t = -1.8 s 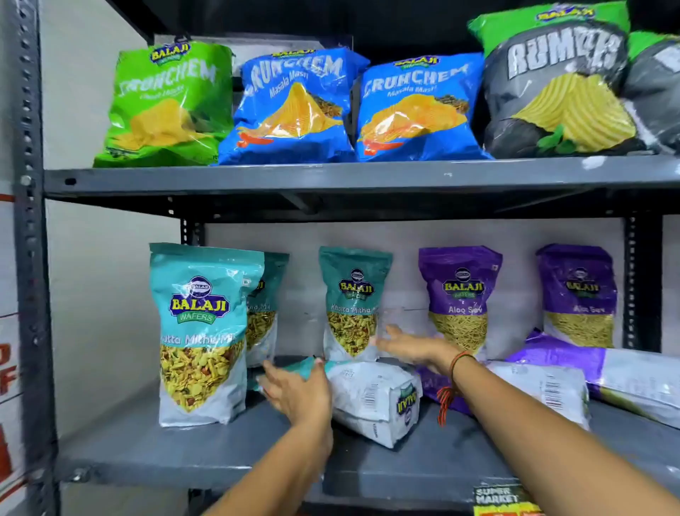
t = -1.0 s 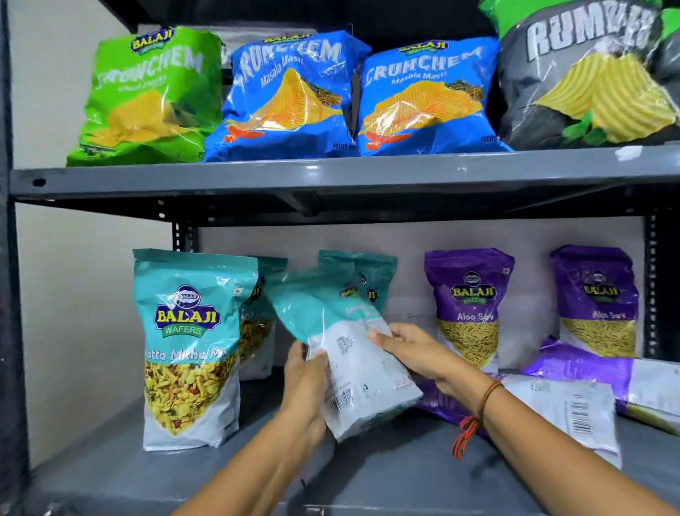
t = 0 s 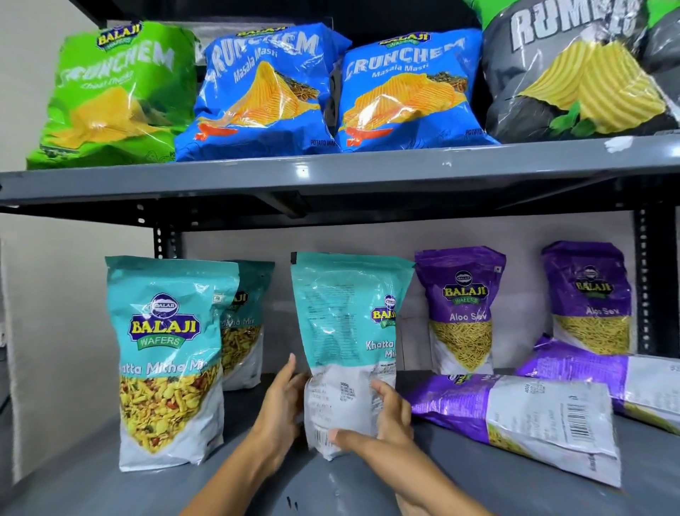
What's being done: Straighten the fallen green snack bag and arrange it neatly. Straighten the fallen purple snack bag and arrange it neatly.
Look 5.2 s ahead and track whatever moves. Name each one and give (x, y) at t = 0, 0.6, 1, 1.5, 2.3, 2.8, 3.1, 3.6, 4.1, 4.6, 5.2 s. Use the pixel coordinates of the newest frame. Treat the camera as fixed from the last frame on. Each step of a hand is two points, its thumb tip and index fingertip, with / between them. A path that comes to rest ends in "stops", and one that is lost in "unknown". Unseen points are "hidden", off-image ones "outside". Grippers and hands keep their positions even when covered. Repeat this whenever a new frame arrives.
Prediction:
teal Balaji Khatta Mitha Mix snack bag: (350, 356) (346, 364) (342, 360) (338, 349) (320, 352) stops
purple Balaji Aloo Sev snack bag: (518, 419) (518, 419) (518, 419) (518, 419) (526, 413) (527, 371) (520, 311) (503, 342) (511, 350) (493, 344) (487, 343)
left hand: (297, 356)/(329, 374) (338, 407)/(323, 376) (345, 405)/(335, 378) (342, 415)/(313, 371) (548, 419)/(533, 425) (505, 385)/(511, 365) (483, 343)/(497, 314) (472, 370)/(477, 350) (457, 349)/(496, 376) (494, 359)/(479, 360) (516, 381)/(440, 345)
right hand: (328, 434)/(368, 375) (377, 393)/(371, 380) (360, 419)/(366, 382) (379, 394)/(364, 370) (518, 377)/(522, 399) (526, 350)/(525, 367) (540, 330)/(533, 318) (524, 383)/(541, 343) (525, 400)/(520, 362) (541, 393)/(530, 367) (534, 391)/(525, 354)

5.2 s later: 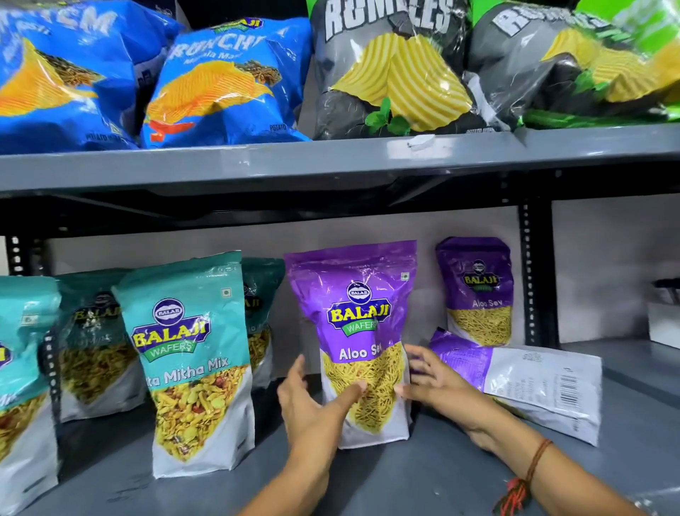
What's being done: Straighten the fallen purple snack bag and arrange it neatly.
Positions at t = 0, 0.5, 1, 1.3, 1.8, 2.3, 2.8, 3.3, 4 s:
purple Balaji Aloo Sev snack bag: (515, 383) (515, 383) (511, 384) (516, 339) (520, 332) (516, 333) (517, 336) (504, 329) (497, 330)
left hand: (370, 385)/(309, 351) (491, 357)/(450, 349) (530, 385)/(519, 380) (511, 356)/(521, 337) (508, 342)/(515, 329) (470, 331)/(510, 346) (508, 347)/(496, 355) (546, 396)/(504, 370) (548, 400)/(504, 368)
right hand: (396, 393)/(396, 353) (506, 318)/(504, 301) (521, 348)/(513, 370) (549, 317)/(529, 320) (558, 344)/(552, 327) (551, 404)/(565, 365) (563, 380)/(563, 349) (567, 365)/(553, 356) (560, 393)/(539, 358)

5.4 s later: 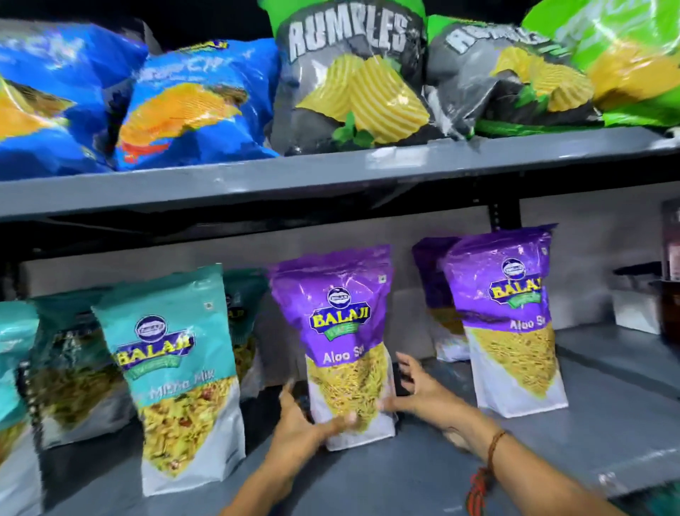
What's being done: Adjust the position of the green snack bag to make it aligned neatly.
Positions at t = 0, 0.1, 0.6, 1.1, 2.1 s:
teal Balaji Khatta Mitha Mix snack bag: (181, 383) (181, 383) (181, 383) (181, 383) (208, 376)
left hand: (359, 423)/(308, 379) (361, 430)/(329, 386) (365, 442)/(343, 395) (361, 398)/(325, 364) (174, 474)/(168, 416)
right hand: (376, 411)/(393, 356) (371, 415)/(379, 369) (373, 419)/(367, 382) (380, 381)/(401, 320) (182, 478)/(218, 409)

